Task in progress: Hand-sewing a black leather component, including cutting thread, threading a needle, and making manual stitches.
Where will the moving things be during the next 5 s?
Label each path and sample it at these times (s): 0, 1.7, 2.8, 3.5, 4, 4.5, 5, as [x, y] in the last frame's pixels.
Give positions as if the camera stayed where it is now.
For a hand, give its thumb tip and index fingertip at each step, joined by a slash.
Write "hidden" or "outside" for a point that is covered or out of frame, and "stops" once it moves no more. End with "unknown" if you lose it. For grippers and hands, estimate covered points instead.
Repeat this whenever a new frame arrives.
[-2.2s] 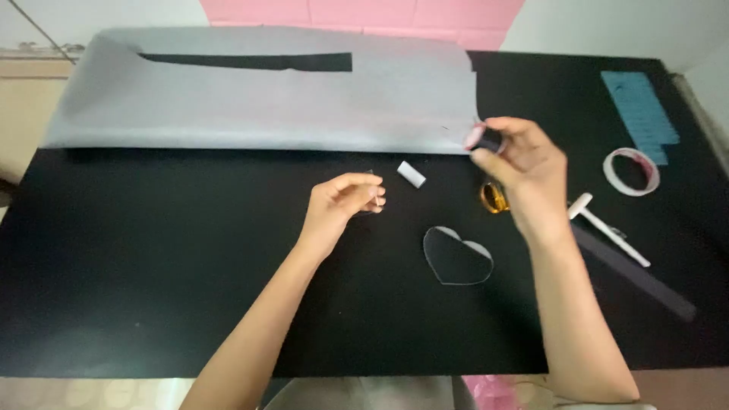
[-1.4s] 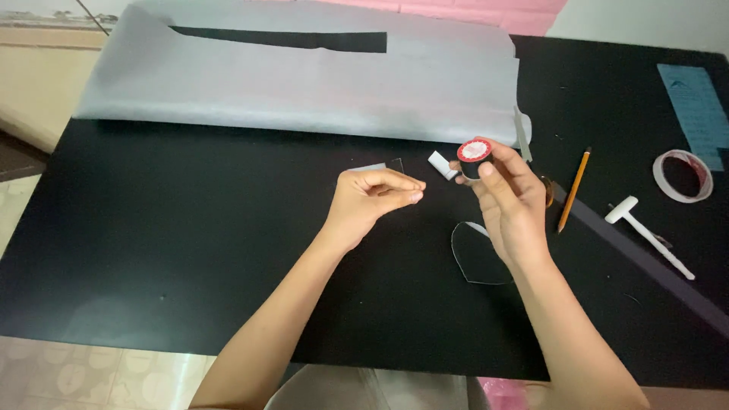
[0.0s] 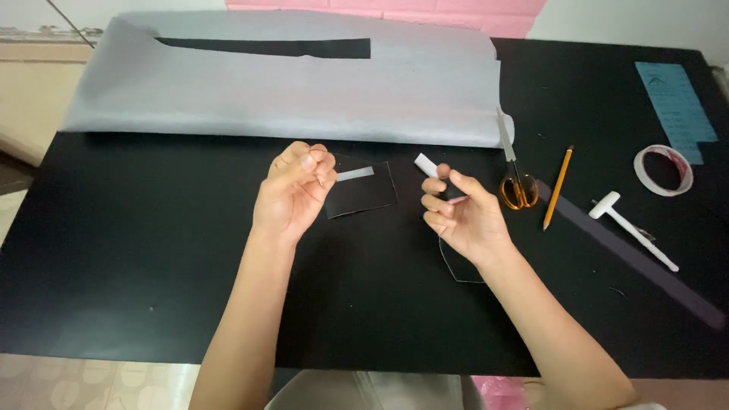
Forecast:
black thread spool with red end: [451, 188] [605, 124] [618, 138] stops
sewing needle: hidden hidden hidden hidden [512, 71] [537, 90] hidden
left hand: [315, 158]/[305, 168] outside/[207, 14] [472, 118]/[473, 113] [463, 79]/[466, 57] [504, 97]/[510, 78] [528, 109]/[525, 94] [540, 110]/[537, 105]
right hand: [451, 175]/[447, 173] [611, 124]/[618, 99] [489, 117]/[464, 98] [522, 88]/[526, 66] [526, 99]/[542, 81] [551, 107]/[567, 102] [547, 117]/[563, 119]

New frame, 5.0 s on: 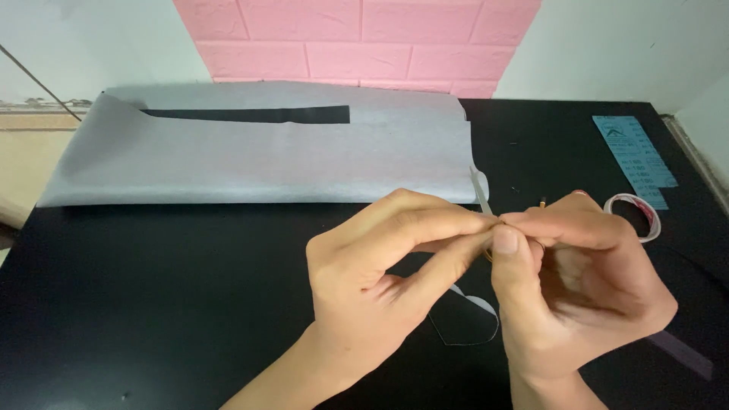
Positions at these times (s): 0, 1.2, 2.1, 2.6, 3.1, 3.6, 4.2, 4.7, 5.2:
black thread spool with red end: [580, 200] [580, 200] hidden hidden hidden hidden [579, 192] [593, 217] [589, 215]
sewing needle: hidden hidden hidden [437, 244] hidden hidden hidden [323, 235] hidden
length of black thread: hidden hidden hidden [454, 236] hidden hidden hidden [327, 195] hidden
left hand: [490, 228]/[486, 226] [494, 239]/[493, 232] [465, 219]/[478, 224] [419, 254]/[435, 248] [428, 299]/[456, 288] [435, 280]/[439, 284] [400, 245]/[404, 255] [316, 235]/[322, 246] [244, 258]/[251, 261]
right hand: [502, 218]/[516, 220] [508, 231]/[519, 232] [497, 211]/[501, 213] [581, 184]/[580, 191] [557, 198]/[553, 196] [563, 195]/[557, 195] [584, 195]/[583, 180] [611, 193]/[592, 194] [589, 194]/[590, 199]

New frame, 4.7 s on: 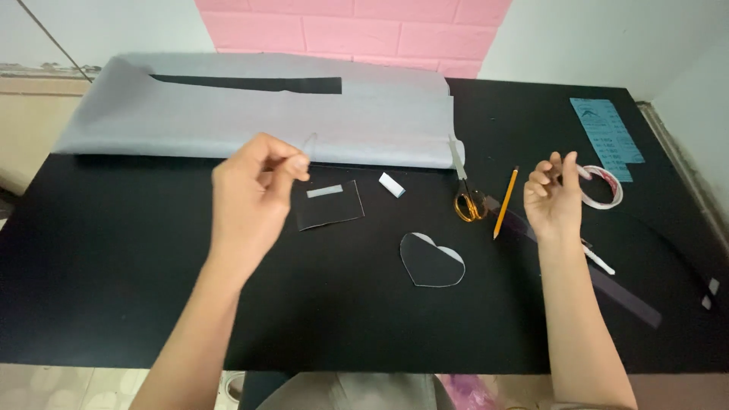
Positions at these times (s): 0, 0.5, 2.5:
black thread spool with red end: [555, 177] [554, 178] [525, 179]
left hand: [297, 159]/[303, 168] [236, 182]/[242, 187] unknown
right hand: [570, 154]/[555, 156] [554, 158]/[555, 164] [534, 152]/[523, 163]

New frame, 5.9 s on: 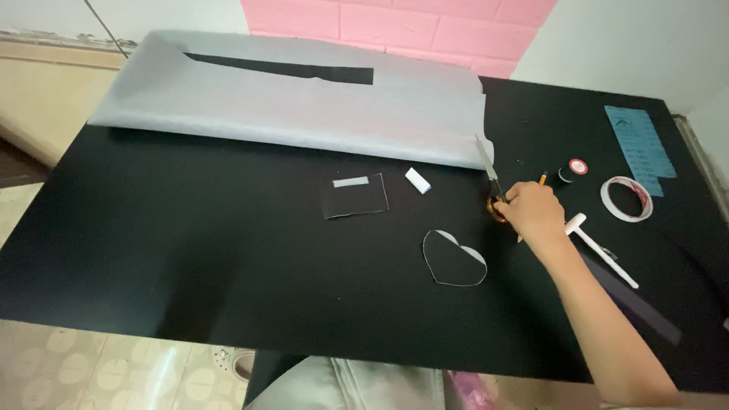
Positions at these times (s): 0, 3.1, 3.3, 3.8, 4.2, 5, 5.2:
orange-handled scissors: [496, 186] [525, 187] [525, 188] [511, 176] stops
orange pencil: [541, 182] [541, 182] [544, 215] [545, 200] stops
length of black thread: hidden hidden hidden hidden [373, 114] [561, 129] [457, 123]
right hand: [499, 205]/[506, 204] [525, 199]/[548, 197] [531, 201]/[547, 203] [355, 141]/[344, 103] [434, 143]/[425, 160] [574, 120]/[569, 133] [472, 117]/[470, 119]

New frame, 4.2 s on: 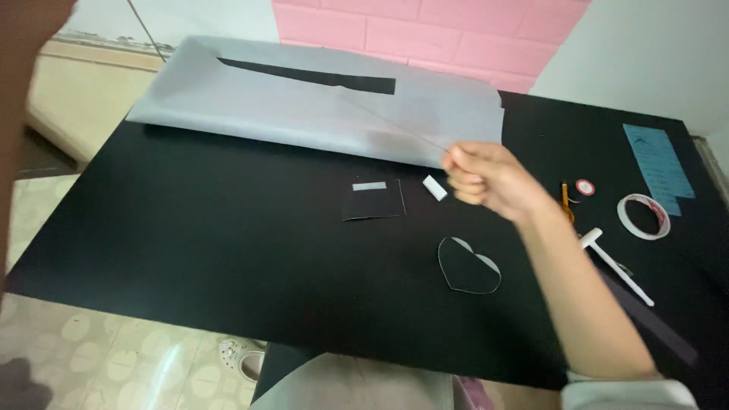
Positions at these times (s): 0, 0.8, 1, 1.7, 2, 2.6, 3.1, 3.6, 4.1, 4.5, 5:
length of black thread: [399, 124] [581, 146] [479, 136] [418, 146] [430, 129] [460, 89] [483, 105] [463, 102] [476, 104] [482, 109] [485, 117]
right hand: [456, 154]/[447, 170] [594, 138]/[588, 151] [494, 131]/[492, 133] [423, 134]/[425, 139] [428, 119]/[430, 127] [489, 101]/[480, 108] [509, 89]/[514, 106] [464, 122]/[463, 123] [486, 113]/[482, 109] [486, 116]/[503, 107] [492, 121]/[499, 118]

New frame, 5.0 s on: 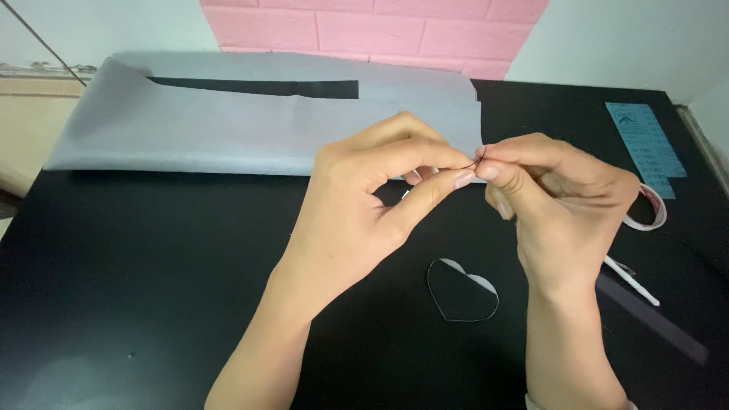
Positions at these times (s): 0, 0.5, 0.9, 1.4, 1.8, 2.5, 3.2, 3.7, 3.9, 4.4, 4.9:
orange-handled scissors: [527, 228] [527, 228] [527, 228] [527, 228] [527, 228] [527, 228] [527, 228] [527, 228] [527, 228] [527, 228] [529, 205]
length of black thread: [475, 162] [468, 156] [467, 157] [464, 171] [474, 170] [471, 169] [452, 167] [492, 142] [475, 130] [421, 114] [464, 145]
left hand: [467, 177]/[474, 178] [458, 166]/[462, 169] [453, 157]/[460, 159] [451, 161]/[465, 168] [468, 172]/[464, 173] [460, 162]/[460, 166] [427, 153]/[428, 166] [494, 168]/[501, 146] [483, 156]/[491, 147] [421, 122]/[440, 119] [463, 157]/[484, 167]
right hand: [483, 158]/[490, 153] [487, 156]/[475, 161] [466, 166]/[457, 180] [483, 167]/[472, 193] [489, 167]/[478, 191] [483, 171]/[478, 182] [486, 171]/[481, 176] [513, 159]/[497, 163] [491, 166]/[476, 176] [519, 131]/[495, 129] [543, 226]/[551, 221]

